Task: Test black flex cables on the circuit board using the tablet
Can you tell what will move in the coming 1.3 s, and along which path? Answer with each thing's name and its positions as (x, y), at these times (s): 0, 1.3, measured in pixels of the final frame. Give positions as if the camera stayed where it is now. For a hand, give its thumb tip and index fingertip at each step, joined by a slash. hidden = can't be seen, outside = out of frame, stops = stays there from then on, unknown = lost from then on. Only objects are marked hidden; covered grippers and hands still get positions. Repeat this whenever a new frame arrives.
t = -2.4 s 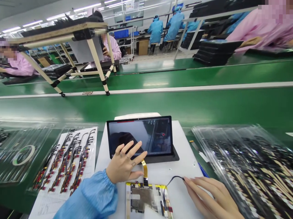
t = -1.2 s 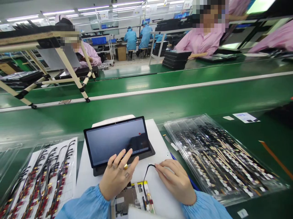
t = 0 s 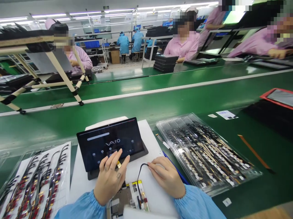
left hand: (124, 166)/(129, 157) (131, 201)/(134, 204)
right hand: (153, 164)/(148, 165) (143, 188)/(144, 190)

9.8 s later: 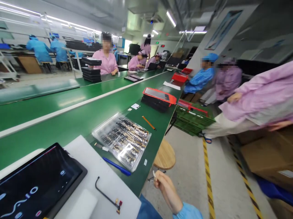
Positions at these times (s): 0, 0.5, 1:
small white sticker label: (154, 174) (147, 193) outside
right hand: (155, 172)/(157, 181) (139, 202)/(146, 215) (141, 215)/outside

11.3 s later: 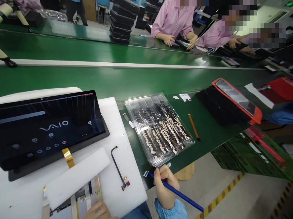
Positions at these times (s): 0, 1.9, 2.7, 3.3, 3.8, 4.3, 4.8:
blue pen: (176, 192) (151, 161) (138, 151) stops
small white sticker label: (146, 174) (146, 174) (146, 174) (146, 174) (146, 183) (122, 188) (122, 184)
right hand: (156, 167)/(161, 183) (144, 169)/(138, 163) (158, 179)/(154, 176) (152, 172)/(149, 174) (154, 185)/(151, 189) (129, 183)/(125, 188) (128, 176)/(126, 180)

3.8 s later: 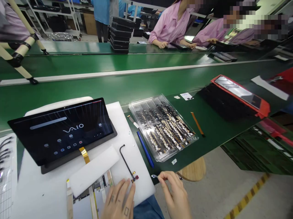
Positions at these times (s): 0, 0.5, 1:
small white sticker label: (154, 176) (133, 180) (133, 178)
right hand: (161, 176)/(159, 181) (138, 174)/(136, 179) (137, 170)/(135, 174)

